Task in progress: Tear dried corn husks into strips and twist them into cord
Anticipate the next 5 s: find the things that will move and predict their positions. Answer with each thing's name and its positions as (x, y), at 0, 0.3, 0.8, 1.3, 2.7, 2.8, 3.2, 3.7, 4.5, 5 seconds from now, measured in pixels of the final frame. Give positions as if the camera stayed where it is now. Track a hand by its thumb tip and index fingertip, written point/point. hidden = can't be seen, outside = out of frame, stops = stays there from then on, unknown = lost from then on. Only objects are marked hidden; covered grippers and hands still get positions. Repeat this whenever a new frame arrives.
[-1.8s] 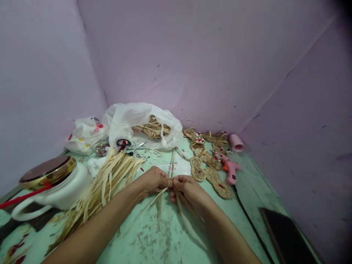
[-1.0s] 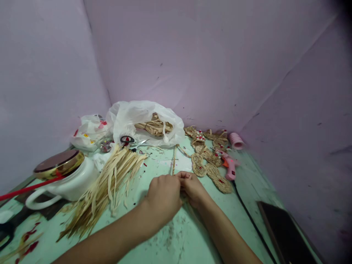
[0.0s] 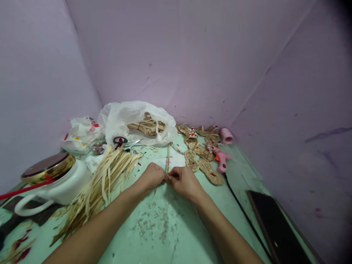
thin corn husk strip: hidden hidden hidden hidden (121, 186) (121, 186) (162, 177) (162, 178) (153, 194) (145, 206)
left hand: (166, 180)/(162, 179) (166, 179)/(161, 177) (168, 178)/(164, 179) (166, 180)/(165, 184) (138, 159)/(138, 159) (138, 157)/(139, 157) (159, 176)/(160, 177) (159, 174)/(159, 178) (165, 180)/(163, 183) (167, 181)/(167, 176)
right hand: (171, 178)/(168, 181) (170, 184)/(169, 188) (175, 170)/(176, 173) (167, 178)/(169, 183) (166, 177)/(170, 181) (166, 178)/(170, 181) (166, 177)/(170, 180) (167, 178)/(171, 181) (167, 178)/(170, 180) (167, 177)/(172, 178)

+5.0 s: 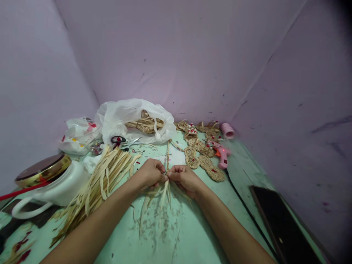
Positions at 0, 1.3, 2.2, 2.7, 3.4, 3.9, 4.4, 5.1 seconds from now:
thin corn husk strip: (144, 205) (153, 202) (152, 203) (154, 202) (157, 202) hidden hidden hidden
left hand: (166, 180)/(166, 174) (167, 178)/(165, 180) (166, 179)/(164, 180) (166, 180)/(163, 179) (165, 177)/(162, 178) (164, 177)/(162, 177) (161, 178)/(160, 179) (163, 182)/(159, 182)
right hand: (166, 175)/(171, 176) (174, 177)/(172, 180) (170, 179)/(170, 181) (171, 179)/(174, 186) (175, 162)/(178, 173) (167, 181)/(163, 183) (178, 172)/(175, 169) (168, 197)/(172, 191)

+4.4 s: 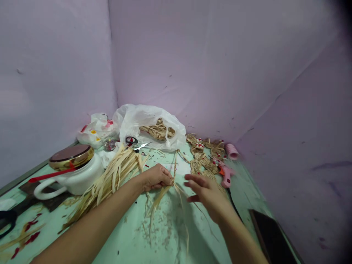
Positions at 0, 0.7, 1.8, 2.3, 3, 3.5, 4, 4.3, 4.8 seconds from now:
right hand: (189, 182)/(185, 178) (178, 204)/(179, 199) (174, 187)/(176, 189) (175, 187)/(177, 188) (174, 186)/(176, 190) (177, 190)/(175, 192) (173, 201)/(172, 209) (180, 185)/(178, 184) (171, 186)/(173, 190)

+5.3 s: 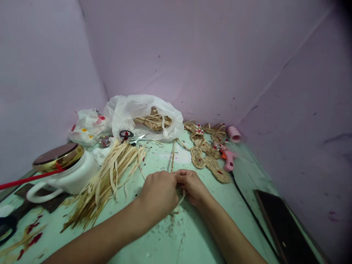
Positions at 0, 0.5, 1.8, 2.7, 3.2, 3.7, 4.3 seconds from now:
braided corn husk cord: (172, 167) (172, 169) (174, 172) (168, 180) (166, 184) (169, 173) (172, 171)
long pale corn husk strip: hidden hidden hidden hidden (142, 158) (171, 151) (180, 181)
left hand: (171, 188)/(172, 190) (173, 175)/(172, 181) (174, 182)/(171, 184) unknown
right hand: (170, 177)/(173, 178) (171, 178)/(173, 180) (179, 174)/(178, 173) (182, 179)/(185, 182) (145, 156)/(148, 161) (157, 133)/(163, 136) (181, 179)/(177, 180)

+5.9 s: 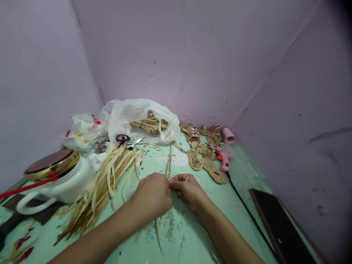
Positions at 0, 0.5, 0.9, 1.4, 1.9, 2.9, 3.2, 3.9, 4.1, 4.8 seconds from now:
long pale corn husk strip: (203, 227) (194, 222) (197, 220) (185, 207) (164, 215) (163, 219) hidden hidden hidden hidden
left hand: (166, 192)/(166, 197) (170, 182)/(167, 190) (171, 184)/(167, 186) (171, 184)/(167, 187) (171, 184)/(169, 188) (165, 186)/(164, 191) (176, 199)/(177, 201) (175, 184)/(175, 190) (174, 186)/(172, 190) (171, 190)/(169, 193)
right hand: (170, 184)/(171, 186) (171, 182)/(175, 187) (171, 184)/(173, 186) (175, 183)/(172, 183) (169, 184)/(175, 181) (169, 185)/(172, 188) (169, 185)/(173, 185) (173, 184)/(174, 186) (172, 186)/(174, 186) (177, 189)/(177, 191)

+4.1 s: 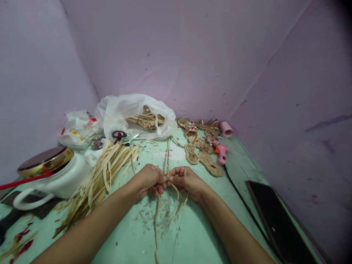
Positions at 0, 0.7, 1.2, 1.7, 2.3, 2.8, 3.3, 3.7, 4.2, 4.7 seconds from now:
braided corn husk cord: (168, 170) (169, 171) (168, 172) (168, 172) (168, 173) (166, 177) (167, 175) (167, 175) (168, 176) (168, 178)
left hand: (169, 180)/(168, 183) (167, 183)/(165, 186) (165, 182)/(165, 184) (165, 183)/(167, 183) (165, 185)/(167, 188) (161, 187)/(159, 190) (177, 210)/(178, 209) (170, 185)/(171, 190) (172, 188)/(166, 198) (169, 189)/(166, 193)
right hand: (167, 180)/(169, 180) (173, 183)/(173, 185) (169, 191)/(169, 197) (166, 181)/(170, 181) (170, 188)/(167, 184) (165, 182)/(168, 185) (167, 184)/(170, 185) (168, 185)/(169, 187) (172, 186)/(170, 185) (174, 187)/(174, 189)

